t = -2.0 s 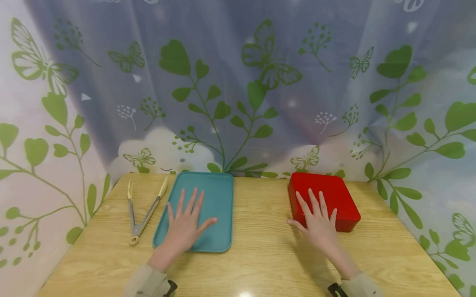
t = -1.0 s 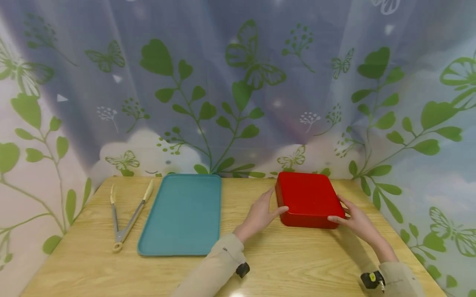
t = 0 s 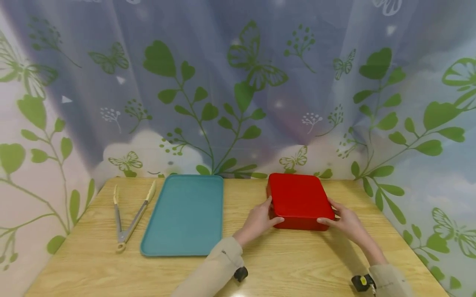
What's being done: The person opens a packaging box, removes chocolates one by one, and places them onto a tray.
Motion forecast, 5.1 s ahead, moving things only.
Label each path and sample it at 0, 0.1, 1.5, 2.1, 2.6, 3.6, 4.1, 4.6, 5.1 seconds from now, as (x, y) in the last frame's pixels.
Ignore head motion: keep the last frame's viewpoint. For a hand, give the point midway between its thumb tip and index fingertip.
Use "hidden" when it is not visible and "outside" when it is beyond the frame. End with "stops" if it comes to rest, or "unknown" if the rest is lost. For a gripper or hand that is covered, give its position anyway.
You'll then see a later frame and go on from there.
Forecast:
red square box with compartments: (299, 210) (298, 210) (257, 217) (254, 229) stops
red square lid: (300, 196) (298, 195) (258, 201) (255, 213) (255, 214) (256, 214) (256, 210) (252, 204) (253, 192)
left hand: (275, 204) (273, 204) (232, 213) (228, 225) (226, 220) (224, 211) (222, 205) (219, 196) (216, 195)
right hand: (318, 206) (316, 206) (279, 211) (278, 222) (280, 219) (280, 206) (281, 200) (280, 192) (280, 196)

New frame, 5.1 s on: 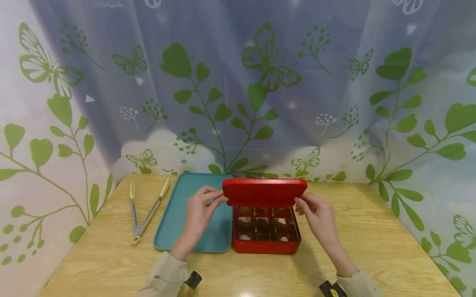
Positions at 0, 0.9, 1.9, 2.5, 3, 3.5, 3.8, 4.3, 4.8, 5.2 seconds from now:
red square lid: (264, 192) (261, 207) (320, 206) (346, 222) (344, 231) stops
left hand: (228, 193) (230, 201) (287, 201) (314, 224) (312, 227) (311, 221) (306, 208) (275, 200) (226, 191) (173, 189)
right hand: (291, 196) (289, 201) (346, 204) (369, 221) (366, 226) (361, 218) (337, 208) (293, 205) (284, 210) (283, 209)

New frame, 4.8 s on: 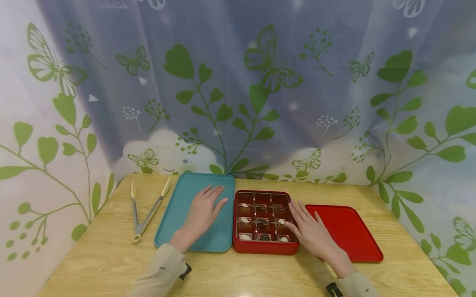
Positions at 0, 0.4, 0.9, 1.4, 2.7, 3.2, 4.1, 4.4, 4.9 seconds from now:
metal tongs with cream tips: (144, 214) (144, 214) (144, 211) (143, 209) (182, 188) (196, 181) (229, 173) (239, 174) (241, 175)
left hand: (227, 191) (175, 188) (153, 200) (156, 205) (197, 178) (215, 181) (240, 177) (244, 180) (244, 183)

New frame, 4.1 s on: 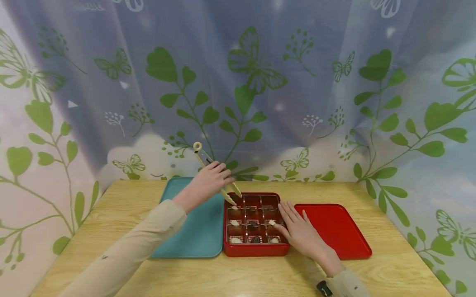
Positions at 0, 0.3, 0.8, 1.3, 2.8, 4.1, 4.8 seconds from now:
metal tongs with cream tips: (217, 176) (227, 176) (229, 178) (231, 180) (142, 180) (140, 186) (175, 189)
white heart-shaped chocolate: (235, 208) (235, 208) (236, 207) (236, 207) (188, 185) (177, 190) (177, 190)
left hand: (228, 180) (233, 182) (233, 185) (233, 188) (168, 178) (163, 182) (198, 187)

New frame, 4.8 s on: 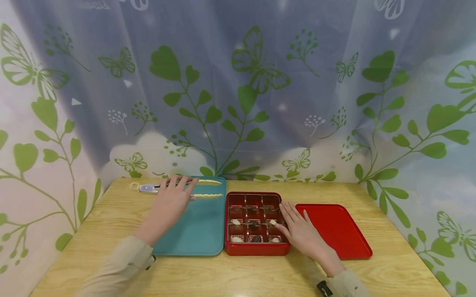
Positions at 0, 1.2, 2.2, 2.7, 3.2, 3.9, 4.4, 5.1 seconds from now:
metal tongs with cream tips: (177, 188) (243, 173) (246, 178) (250, 179) (226, 176) (182, 178) (155, 179) (168, 178)
dark heart-shaped chocolate: (253, 208) (253, 208) (254, 208) (254, 208) (256, 199) (223, 188) (193, 187) (201, 189)
left hand: (200, 186) (248, 179) (250, 185) (252, 187) (239, 180) (203, 180) (178, 180) (186, 178)

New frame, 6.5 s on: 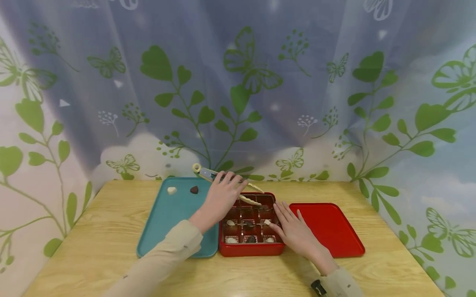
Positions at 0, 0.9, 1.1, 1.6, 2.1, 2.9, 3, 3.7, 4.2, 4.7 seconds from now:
metal tongs with cream tips: (230, 184) (263, 180) (263, 180) (252, 176) (264, 180) (263, 179) (264, 180) (252, 177) (256, 178) (265, 180)
left hand: (242, 185) (264, 189) (264, 190) (258, 182) (265, 190) (264, 188) (265, 189) (259, 184) (261, 184) (266, 191)

